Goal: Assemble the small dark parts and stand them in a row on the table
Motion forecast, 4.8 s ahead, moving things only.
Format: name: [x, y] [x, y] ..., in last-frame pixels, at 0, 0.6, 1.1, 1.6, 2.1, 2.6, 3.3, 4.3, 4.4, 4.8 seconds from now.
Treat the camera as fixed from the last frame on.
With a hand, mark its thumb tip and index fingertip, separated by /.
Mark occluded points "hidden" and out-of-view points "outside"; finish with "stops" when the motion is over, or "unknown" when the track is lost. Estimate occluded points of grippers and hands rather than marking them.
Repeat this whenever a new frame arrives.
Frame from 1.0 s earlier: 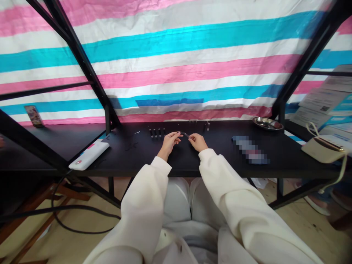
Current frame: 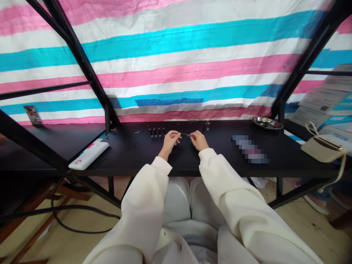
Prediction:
left hand: [181, 134]/[179, 134] [182, 134]/[180, 136] [182, 134]/[180, 136] [183, 135]/[182, 137] [183, 135]/[182, 137] [186, 136]/[184, 137] [173, 134]/[171, 133] [171, 135]/[169, 134] [170, 135]/[169, 135] [181, 137]/[179, 140]

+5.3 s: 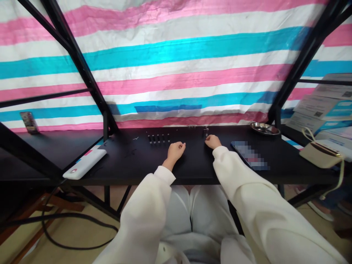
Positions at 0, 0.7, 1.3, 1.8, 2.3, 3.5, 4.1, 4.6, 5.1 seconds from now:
small dark cylindrical part with metal tip: [206, 133] [192, 135] [186, 145] [185, 144] [186, 142] [186, 145] [187, 144] [186, 141] [174, 137]
left hand: [184, 144]/[183, 150] [185, 145]/[184, 150] [185, 147]/[188, 142] [186, 144]/[185, 142] [183, 140]/[183, 140] [188, 145]/[186, 144] [188, 144]/[186, 143] [191, 143]/[187, 145] [176, 141]/[174, 142]
right hand: [206, 142]/[205, 140] [192, 138]/[193, 139] [187, 147]/[187, 150] [187, 145]/[185, 146] [189, 143]/[190, 147] [194, 142]/[189, 133] stops

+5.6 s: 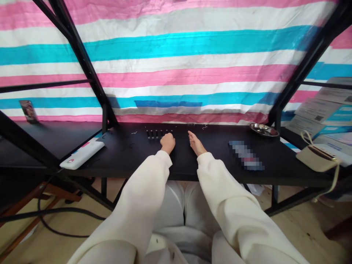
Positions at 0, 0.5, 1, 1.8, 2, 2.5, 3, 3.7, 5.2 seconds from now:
small dark cylindrical part with metal tip: [172, 133] [172, 134] [172, 134] [172, 134] [172, 134] [172, 134] [172, 134] [170, 137] [180, 136]
left hand: [175, 139]/[171, 139] [183, 149]/[183, 143] [182, 148]/[183, 144] [182, 148]/[183, 145] [176, 142]/[178, 140] [164, 136]/[165, 135] [165, 137]/[166, 135] [173, 139]/[171, 134] [179, 138]/[178, 136]
right hand: [190, 141]/[188, 131] [188, 147]/[183, 143] [188, 147]/[183, 143] [188, 147]/[183, 143] [187, 147]/[182, 144] [173, 144]/[171, 140] [170, 142]/[170, 137] [176, 146]/[173, 145] [184, 135]/[185, 136]

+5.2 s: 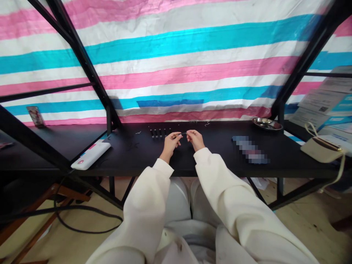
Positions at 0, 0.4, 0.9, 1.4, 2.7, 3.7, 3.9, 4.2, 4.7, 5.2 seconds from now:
small dark cylindrical part with metal tip: [184, 133] [184, 133] [184, 133] [183, 134] [183, 137] [181, 139] [181, 139] [192, 130] [207, 126] [206, 128]
left hand: [182, 135]/[181, 134] [182, 135]/[180, 133] [180, 134]/[179, 135] [179, 133]/[179, 140] [182, 135]/[181, 137] [180, 136]/[179, 137] [178, 135]/[177, 136] [177, 135]/[176, 137] [181, 141]/[182, 141] [181, 141]/[182, 141]
right hand: [187, 132]/[188, 133] [188, 132]/[188, 133] [188, 132]/[188, 133] [187, 132]/[188, 133] [183, 134]/[184, 137] [184, 142]/[179, 138] [181, 141]/[179, 141] [192, 130]/[192, 132] [207, 127]/[208, 127] [205, 129]/[206, 129]

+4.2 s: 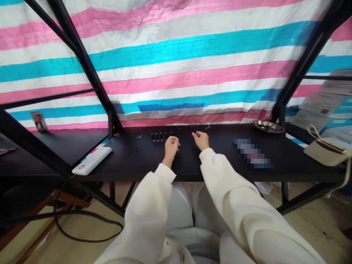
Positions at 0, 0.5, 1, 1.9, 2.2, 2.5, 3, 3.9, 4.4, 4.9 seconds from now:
small dark cylindrical part with metal tip: [171, 134] [171, 134] [171, 134] [171, 134] [171, 134] [171, 134] [171, 137] [181, 140] [189, 143] [188, 143]
small dark cylindrical part with metal tip: [193, 133] [207, 129] [206, 131] [208, 132] stops
left hand: [178, 139]/[177, 141] [182, 144]/[183, 145] [182, 145]/[184, 145] [182, 145]/[183, 145] [179, 142]/[180, 142] [175, 140]/[173, 136] [180, 139]/[167, 131] [182, 136]/[181, 138] [187, 141]/[188, 139] [187, 140]/[187, 140]
right hand: [193, 133]/[193, 136] [208, 130]/[209, 130] [206, 132]/[207, 132] [208, 134]/[209, 132] [208, 136]/[210, 134] [209, 141]/[212, 139] [196, 143]/[194, 142] [195, 143]/[193, 143] [193, 140]/[194, 140] [193, 140]/[194, 140]

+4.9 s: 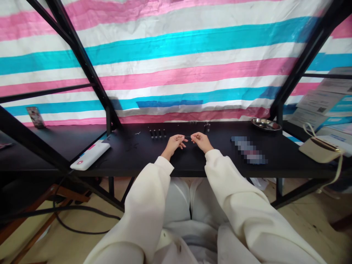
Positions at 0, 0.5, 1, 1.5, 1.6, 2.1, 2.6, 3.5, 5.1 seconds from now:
small dark cylindrical part with metal tip: [186, 140] [187, 137] [187, 137] [190, 136] [191, 135] [187, 138] [186, 138] [205, 128] [207, 132]
left hand: [186, 137]/[185, 138] [184, 135]/[183, 141] [182, 135]/[183, 142] [181, 135]/[181, 140] [181, 136]/[181, 139] [186, 139]/[184, 139] [188, 140]/[186, 140] [182, 140]/[182, 139] [174, 138]/[167, 128]
right hand: [191, 137]/[192, 137] [190, 137]/[192, 138] [191, 137]/[192, 137] [193, 135]/[195, 135] [194, 134]/[196, 134] [190, 138]/[192, 138] [188, 143]/[189, 143] [204, 132]/[204, 133] [207, 136]/[210, 133]

